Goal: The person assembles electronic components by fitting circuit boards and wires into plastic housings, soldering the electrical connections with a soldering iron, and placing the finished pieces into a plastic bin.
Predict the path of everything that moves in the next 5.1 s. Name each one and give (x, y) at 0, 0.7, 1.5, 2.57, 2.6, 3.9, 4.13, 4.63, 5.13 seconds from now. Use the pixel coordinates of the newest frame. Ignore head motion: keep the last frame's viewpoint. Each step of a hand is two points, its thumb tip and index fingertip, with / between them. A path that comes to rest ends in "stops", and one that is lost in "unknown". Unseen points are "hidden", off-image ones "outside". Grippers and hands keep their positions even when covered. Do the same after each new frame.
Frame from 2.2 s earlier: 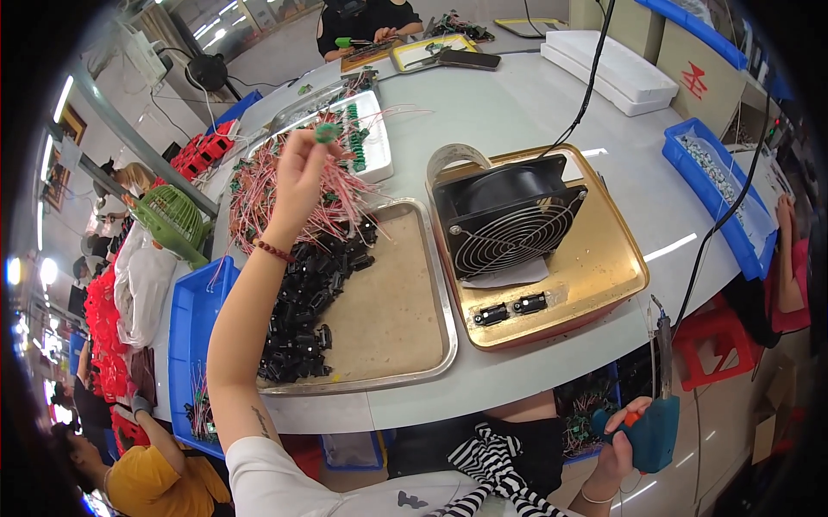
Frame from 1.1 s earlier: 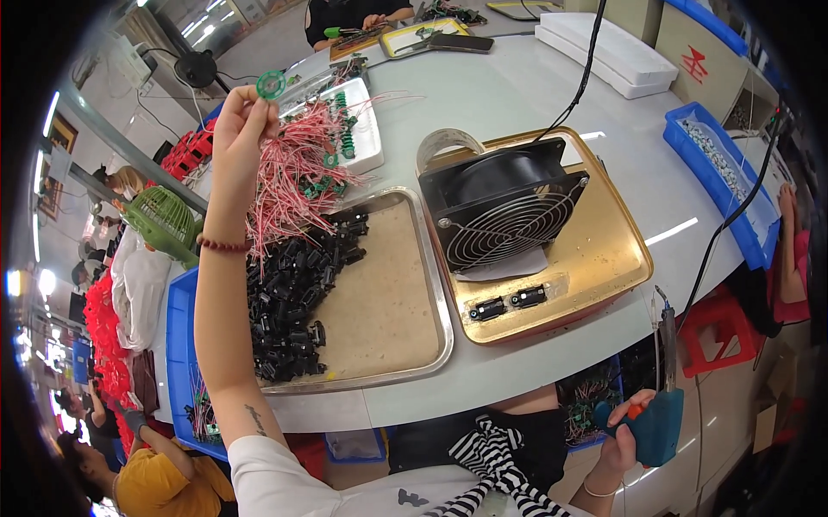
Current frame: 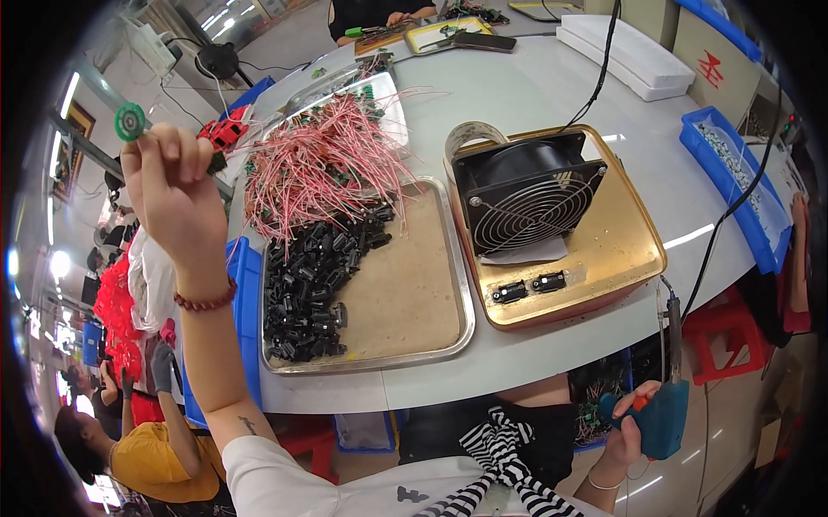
green circuit board with wires and round speaker: (207, 160) (186, 129) (195, 176) (382, 294) (382, 294) (397, 267) (394, 266) (395, 268) (383, 292)
left hand: (139, 140)/(147, 141) (156, 105)/(153, 105) (165, 168)/(159, 167) (337, 199)/(333, 181) (339, 199)/(335, 181) (322, 191)/(319, 191) (312, 193)/(309, 193) (316, 218)/(310, 216) (347, 318)/(356, 302)

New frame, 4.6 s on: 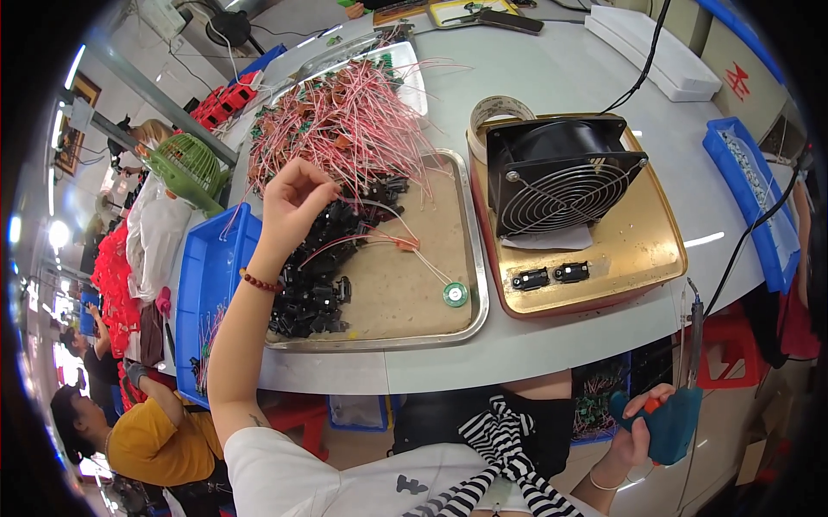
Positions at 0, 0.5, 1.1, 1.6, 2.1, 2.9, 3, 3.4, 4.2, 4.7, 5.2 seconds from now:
green circuit board with wires and round speaker: (406, 243) (391, 268) (390, 259) (390, 263) (406, 242) (401, 249) (399, 248) (392, 252) (416, 253) (455, 261) (452, 267)
left hand: (327, 185)/(320, 183) (354, 294)/(364, 276) (395, 292)/(396, 248) (388, 306)/(377, 285) (403, 252)/(406, 239) (427, 263)/(393, 244) (422, 258)/(393, 241) (393, 264)/(391, 247) (413, 257)/(412, 248) (452, 287)/(449, 278) (444, 256)/(448, 281)

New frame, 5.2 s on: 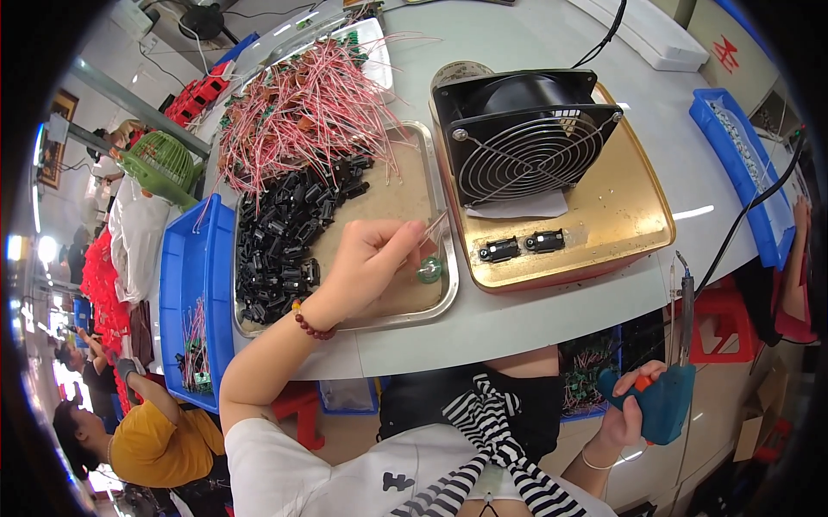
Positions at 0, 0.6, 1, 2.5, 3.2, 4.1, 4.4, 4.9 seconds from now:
green circuit board with wires and round speaker: (427, 242) (447, 243) (452, 245) (448, 233) (440, 264) (360, 270) (394, 266) (414, 271)
left hand: (413, 230)/(419, 257) (430, 247)/(439, 229) (442, 262)/(453, 232) (433, 242)/(444, 223) (433, 267)/(445, 249) (372, 286)/(359, 279) (407, 281)/(389, 288) (422, 295)/(409, 284)

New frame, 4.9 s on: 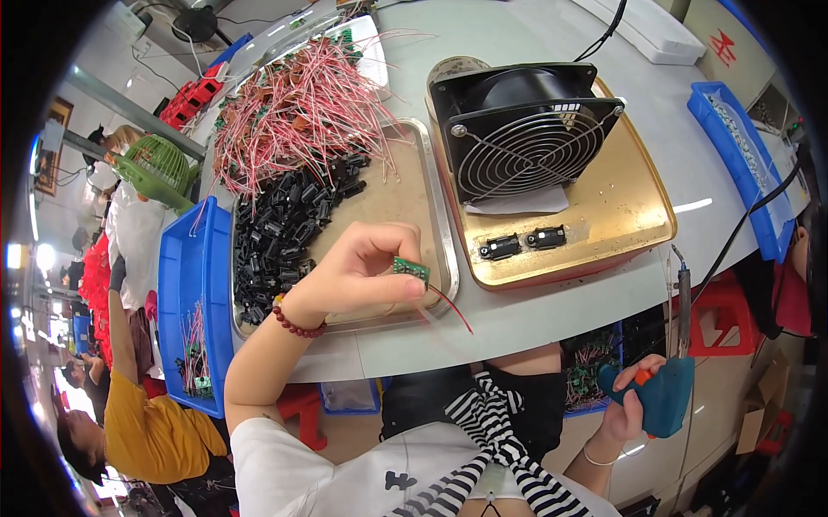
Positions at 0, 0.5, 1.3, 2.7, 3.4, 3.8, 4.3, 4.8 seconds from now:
teal soldering gun: (668, 385) (669, 385) (670, 386) (629, 389) (600, 403) (595, 399) (596, 395) (599, 392)
green circuit board with wires and round speaker: (411, 270) (454, 246) (462, 244) (462, 237) (456, 244) (455, 249) stops
left hand: (420, 295)/(407, 284) (470, 263)/(476, 271) (474, 259)/(479, 263) (484, 240)/(479, 233) (480, 240)/(479, 232) (479, 242)/(473, 234) (478, 243)/(471, 237) (481, 242)/(477, 236)

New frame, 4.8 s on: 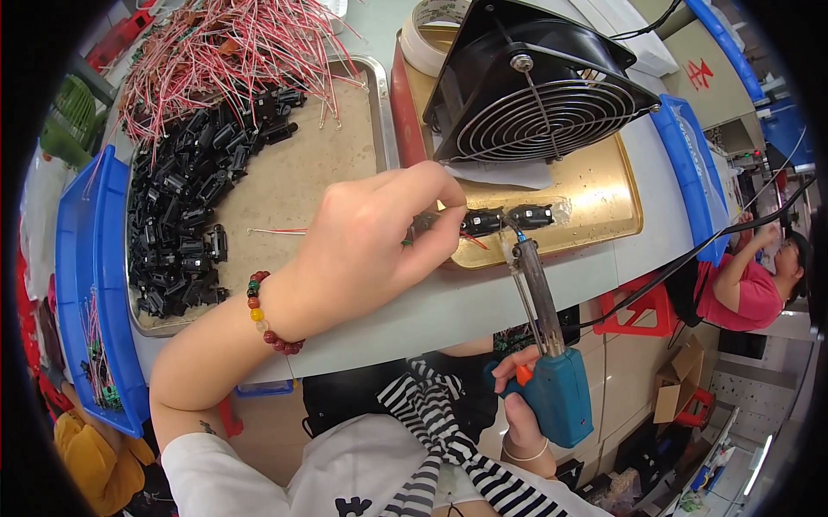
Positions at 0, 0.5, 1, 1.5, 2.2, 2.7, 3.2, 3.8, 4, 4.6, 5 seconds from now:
teal soldering gun: (559, 379) (570, 380) (569, 381) (577, 382) (571, 382) (579, 388) (579, 385) (581, 386) (570, 387) (562, 383) (564, 382)
green circuit board with wires and round speaker: (422, 222) (423, 222) (425, 222) (413, 202) (403, 175) (409, 168) (415, 162) (420, 158) stops
right hand: (505, 396)/(524, 355) (515, 403)/(537, 354) (514, 402)/(536, 352) (521, 399)/(546, 355) (523, 396)/(542, 359) (526, 401)/(550, 363) (530, 401)/(551, 357) (533, 400)/(558, 358) (520, 397)/(545, 363) (517, 391)/(535, 367) (518, 392)/(535, 364)

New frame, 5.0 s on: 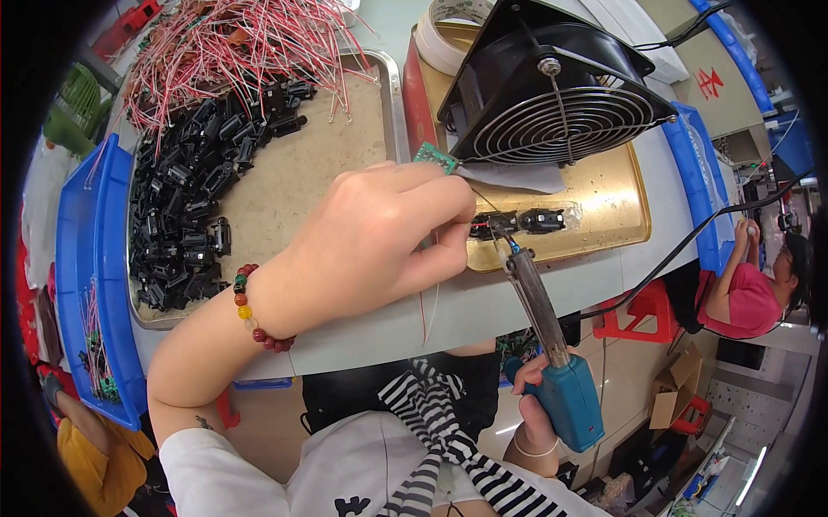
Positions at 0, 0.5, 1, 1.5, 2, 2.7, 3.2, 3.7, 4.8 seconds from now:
teal soldering gun: (567, 386) (565, 386) (564, 386) (580, 390) (580, 388) (585, 385) (585, 382) (582, 381) (586, 367)
green circuit board with wires and round speaker: (436, 159) (437, 159) (438, 159) (437, 159) (438, 158) (443, 162) (433, 199) (448, 205) (127, 284)
black plastic housing: (493, 225) (493, 225) (493, 225) (493, 225) (493, 225) (493, 225) (495, 224) (494, 226) (173, 282)
right hand: (520, 395)/(538, 368) (520, 394)/(535, 370) (521, 396)/(535, 363) (531, 405)/(552, 359) (531, 403)/(554, 355) (538, 400)/(560, 354) (540, 396)/(558, 353) (538, 397)/(555, 352) (554, 387)/(560, 346)

